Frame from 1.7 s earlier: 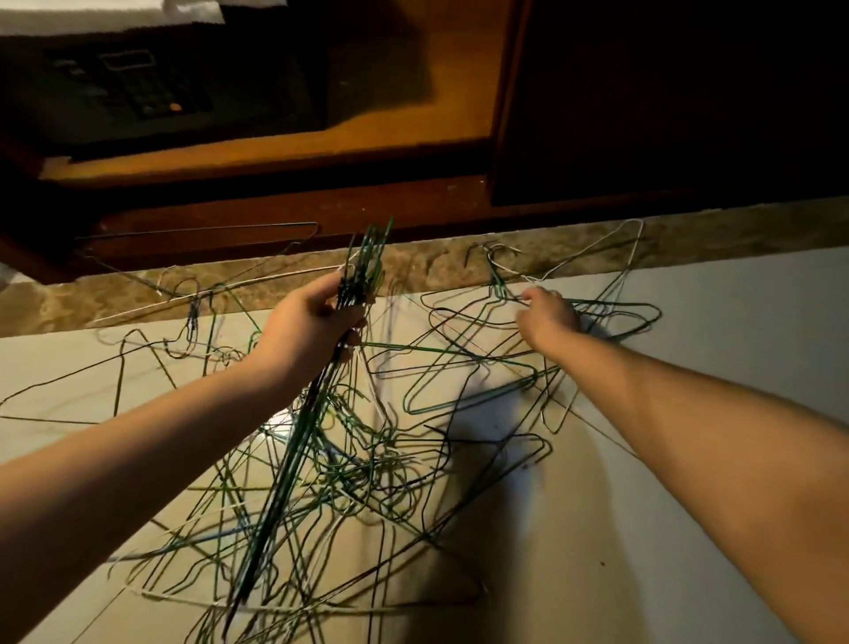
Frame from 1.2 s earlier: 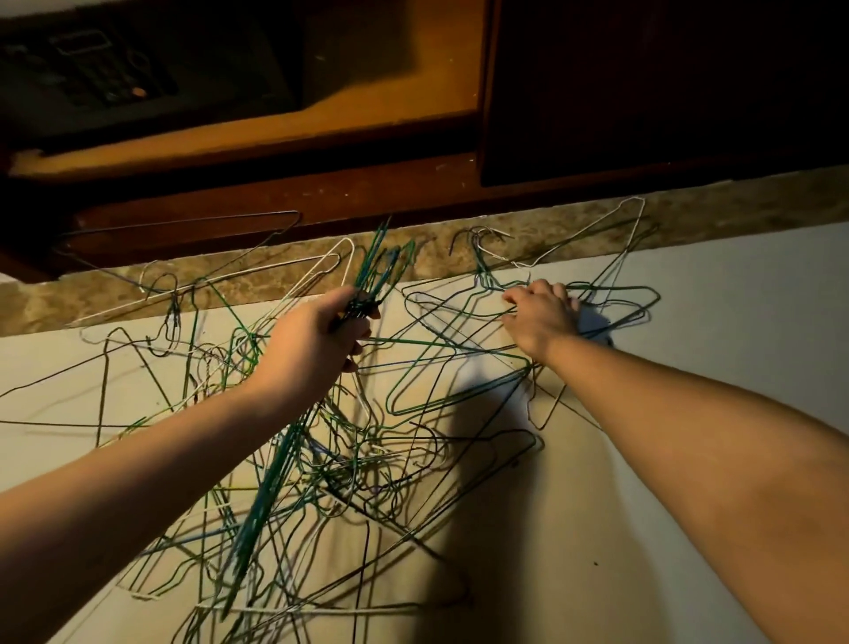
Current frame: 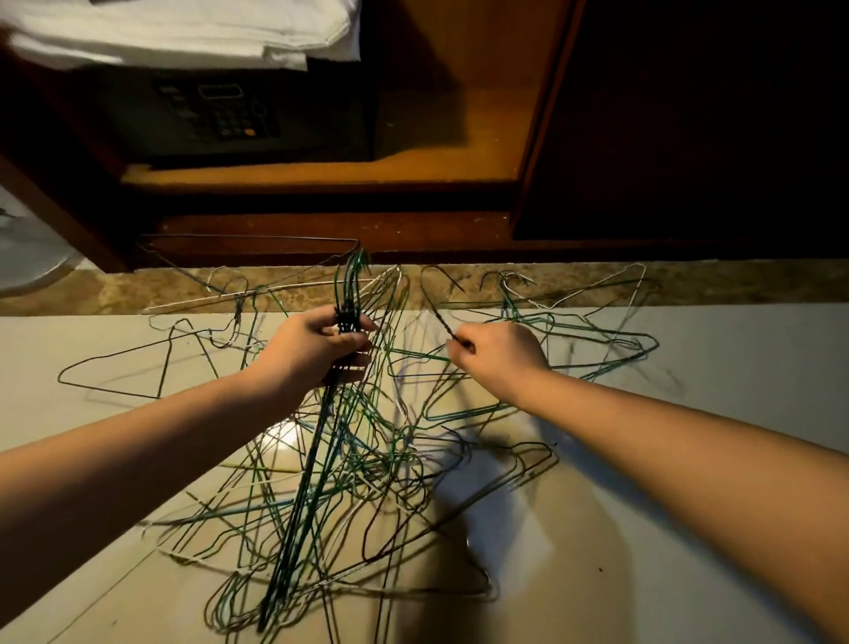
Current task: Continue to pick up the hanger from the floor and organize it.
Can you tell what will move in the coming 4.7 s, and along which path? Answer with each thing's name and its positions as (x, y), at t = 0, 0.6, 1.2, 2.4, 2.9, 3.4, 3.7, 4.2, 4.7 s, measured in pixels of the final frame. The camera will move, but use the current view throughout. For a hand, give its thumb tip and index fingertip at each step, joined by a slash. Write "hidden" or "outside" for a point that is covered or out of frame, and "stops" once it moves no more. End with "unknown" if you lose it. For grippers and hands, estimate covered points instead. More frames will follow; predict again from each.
bundle of wire hangers: (318, 432) (342, 440) (319, 436) (393, 404) (355, 413) (370, 400) (379, 393) (384, 382) (372, 382)
dark wire hanger: (464, 378) (383, 411) hidden hidden hidden hidden hidden hidden hidden
green wire hanger: hidden hidden hidden (546, 346) (558, 311) (526, 299) (533, 287) stops
left hand: (357, 334)/(376, 327) (353, 328)/(366, 303) (351, 326)/(362, 293) (411, 298)/(422, 288) (369, 301)/(380, 288) (377, 302)/(386, 290) (383, 294)/(394, 283) (385, 293)/(395, 282) (377, 294)/(387, 282)
right hand: (446, 335)/(461, 349) (364, 315)/(360, 306) (409, 286)/(397, 287) (582, 342)/(588, 347) (554, 252)/(556, 259) (556, 244)/(554, 251) (547, 239)/(549, 238) (543, 244)/(553, 250) (546, 261)/(536, 265)

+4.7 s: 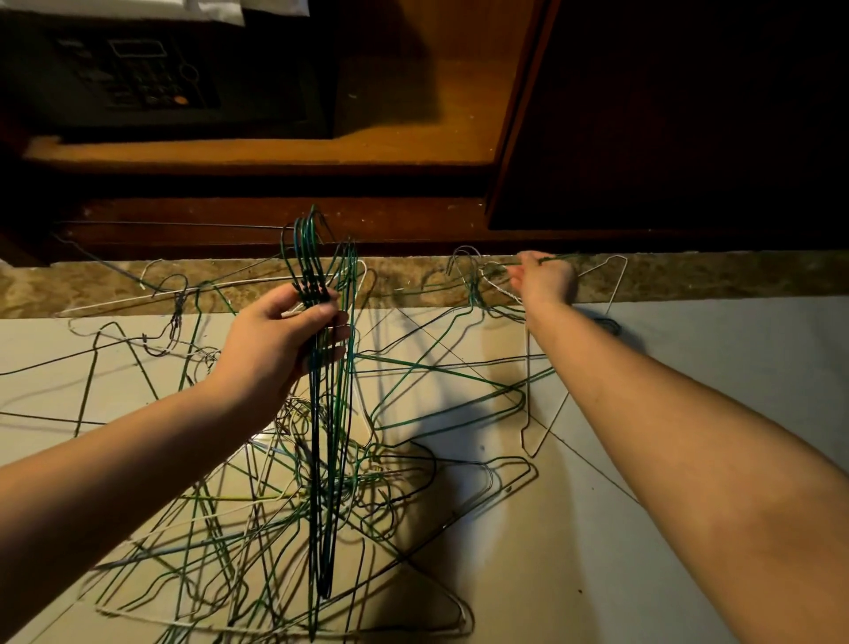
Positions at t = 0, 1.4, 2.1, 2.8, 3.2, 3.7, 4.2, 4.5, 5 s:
bundle of wire hangers: (325, 412) (294, 418) (218, 411) (274, 396) (293, 413) (305, 409) (314, 394) (330, 401) (390, 416)
green wire hanger: (511, 281) (481, 211) (441, 276) (286, 387) hidden hidden hidden hidden hidden
green wire hanger: (480, 359) (480, 359) (480, 359) (480, 359) (480, 359) (488, 360) (485, 356) (473, 358) (459, 415)
left hand: (330, 305)/(340, 291) (294, 285)/(305, 272) (229, 271)/(233, 262) (279, 291)/(279, 256) (318, 309)/(323, 277) (331, 311)/(335, 296) (335, 287)/(343, 270) (350, 287)/(359, 273) (394, 278)/(394, 262)
right hand: (525, 256)/(514, 261) (547, 192)/(527, 193) (472, 226)/(455, 238) (259, 267)/(260, 254) (441, 331)/(441, 326) (456, 331)/(460, 327) (466, 324)/(486, 303) (466, 320)/(482, 288) (444, 327)/(454, 307)

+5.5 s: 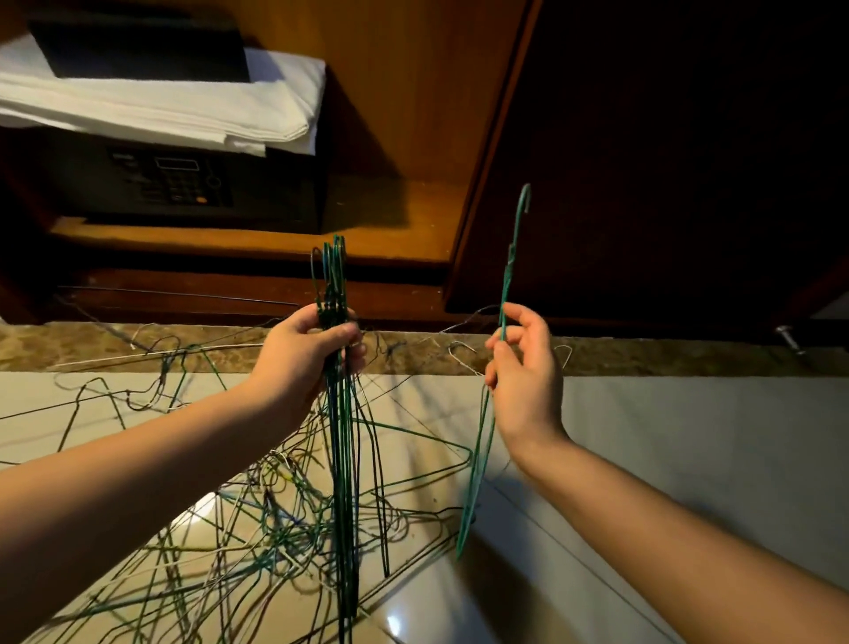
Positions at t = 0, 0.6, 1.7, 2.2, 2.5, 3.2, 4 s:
bundle of wire hangers: (341, 432) (378, 441) (376, 441) (401, 439) (371, 445) (290, 449) (311, 444)
green wire hanger: (494, 378) (392, 413) hidden hidden hidden hidden hidden
white wire hanger: (517, 392) (517, 392) (526, 403) (578, 406) (556, 392) (422, 390) (414, 437)
left hand: (353, 328)/(359, 314) (392, 337)/(389, 319) (397, 370)/(401, 357) (416, 364)/(421, 354) (397, 355)/(403, 344) (329, 346)/(336, 334) (334, 357)/(338, 346)
right hand: (500, 338)/(496, 303) (396, 379)/(397, 349) (505, 442)/(503, 443) (557, 424)/(555, 423) (547, 402)/(542, 402) (423, 411)/(422, 420) (421, 451)/(415, 461)

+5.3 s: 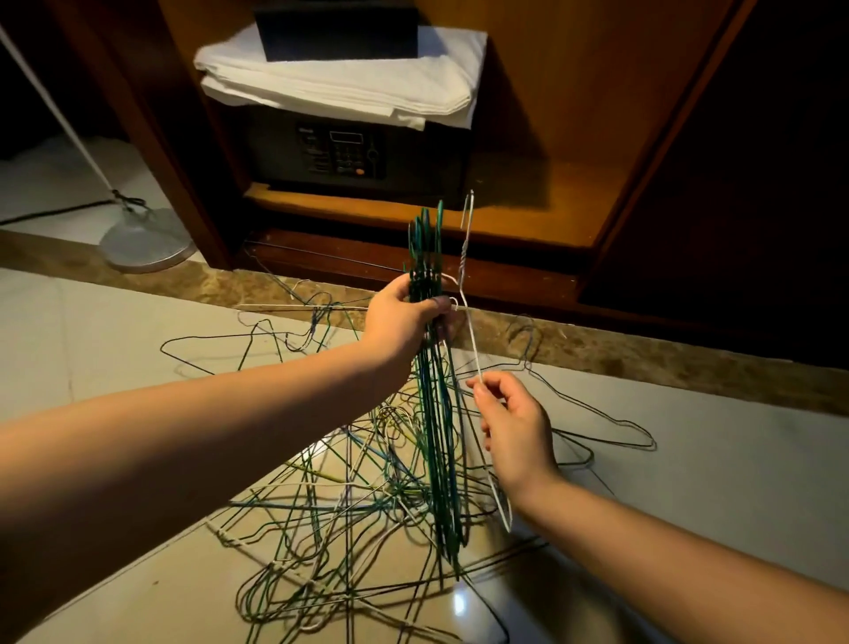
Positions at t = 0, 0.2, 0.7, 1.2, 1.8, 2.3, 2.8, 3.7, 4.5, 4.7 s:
bundle of wire hangers: (434, 385) (427, 387) (441, 392) (443, 395) (415, 387) (421, 380) (400, 414) (312, 416) (199, 477) (205, 473)
white wire hanger: (475, 372) (455, 368) (462, 378) (461, 387) (435, 384) (437, 375) (424, 414) (334, 415) (219, 474) (224, 470)
blue-gray wire hanger: (531, 398) (531, 398) (531, 398) (538, 401) (568, 396) (566, 358) (437, 366) (327, 408) hidden hidden
left hand: (445, 306)/(447, 289) (435, 307)/(433, 292) (449, 322)/(452, 299) (462, 335)/(466, 317) (429, 327)/(430, 310) (432, 313)/(432, 297) (410, 317)/(409, 301) (333, 332)/(326, 306) (231, 392)/(223, 379) (235, 395)/(227, 381)
right hand: (472, 381)/(464, 392) (458, 385)/(449, 394) (466, 400)/(459, 398) (550, 397)/(557, 380) (601, 393)/(595, 396) (583, 372)/(577, 376) (443, 361)/(437, 365) (318, 394)/(325, 405) (372, 469)/(396, 456) (379, 467)/(393, 454)

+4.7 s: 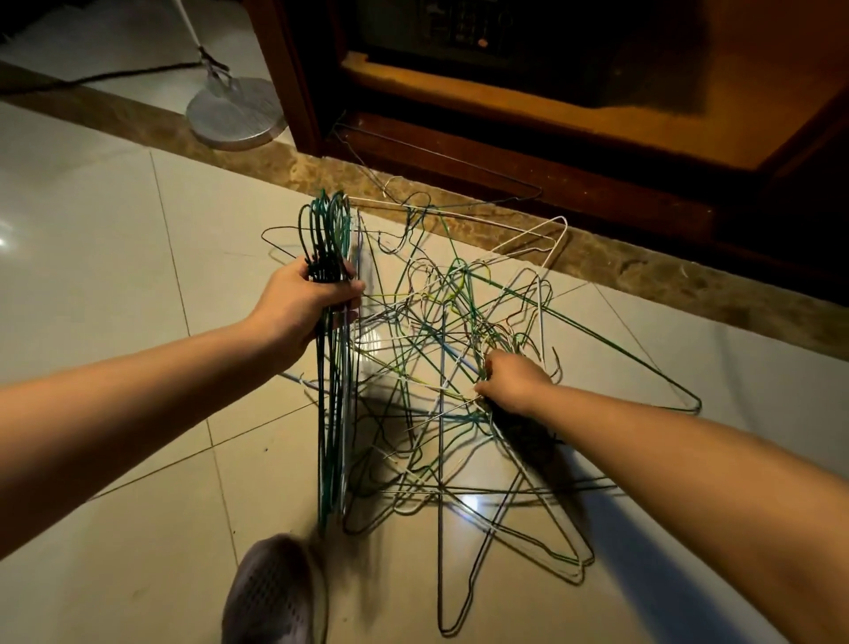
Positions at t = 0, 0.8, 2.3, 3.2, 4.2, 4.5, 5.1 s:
bundle of wire hangers: (333, 361) (356, 360) (406, 377) (398, 376) stops
green wire hanger: (564, 359) (564, 359) (571, 335) (579, 348) (636, 320) (663, 310) (701, 318)
left hand: (361, 287)/(356, 271) (383, 287)/(379, 275) (439, 300)/(435, 286) (430, 300)/(427, 288) (427, 296)/(424, 285) stops
right hand: (474, 382)/(488, 371) (531, 372)/(535, 347) (552, 392)/(559, 364) (548, 383)/(562, 372) (645, 272)/(637, 281) (665, 257)/(656, 284) (704, 251)/(701, 281)

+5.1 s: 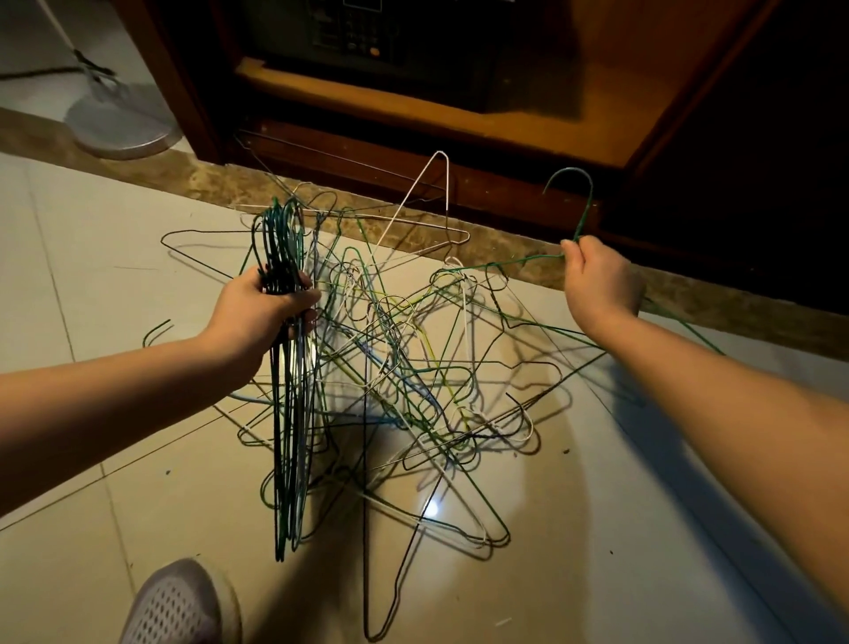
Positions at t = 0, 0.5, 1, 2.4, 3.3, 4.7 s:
bundle of wire hangers: (292, 374) (293, 377) (290, 375) (324, 358) (357, 380) (371, 389)
green wire hanger: (584, 299) (596, 294) (580, 272) (571, 286) (591, 362) (659, 370)
left hand: (316, 293)/(309, 278) (319, 293)/(313, 281) (315, 292)/(311, 278) (353, 278)/(350, 266) (399, 296)/(399, 283) (416, 307)/(418, 295)
right hand: (571, 237)/(573, 264) (588, 237)/(588, 260) (595, 224)/(593, 243) (574, 234)/(564, 245) (617, 285)/(597, 293) (672, 284)/(652, 299)

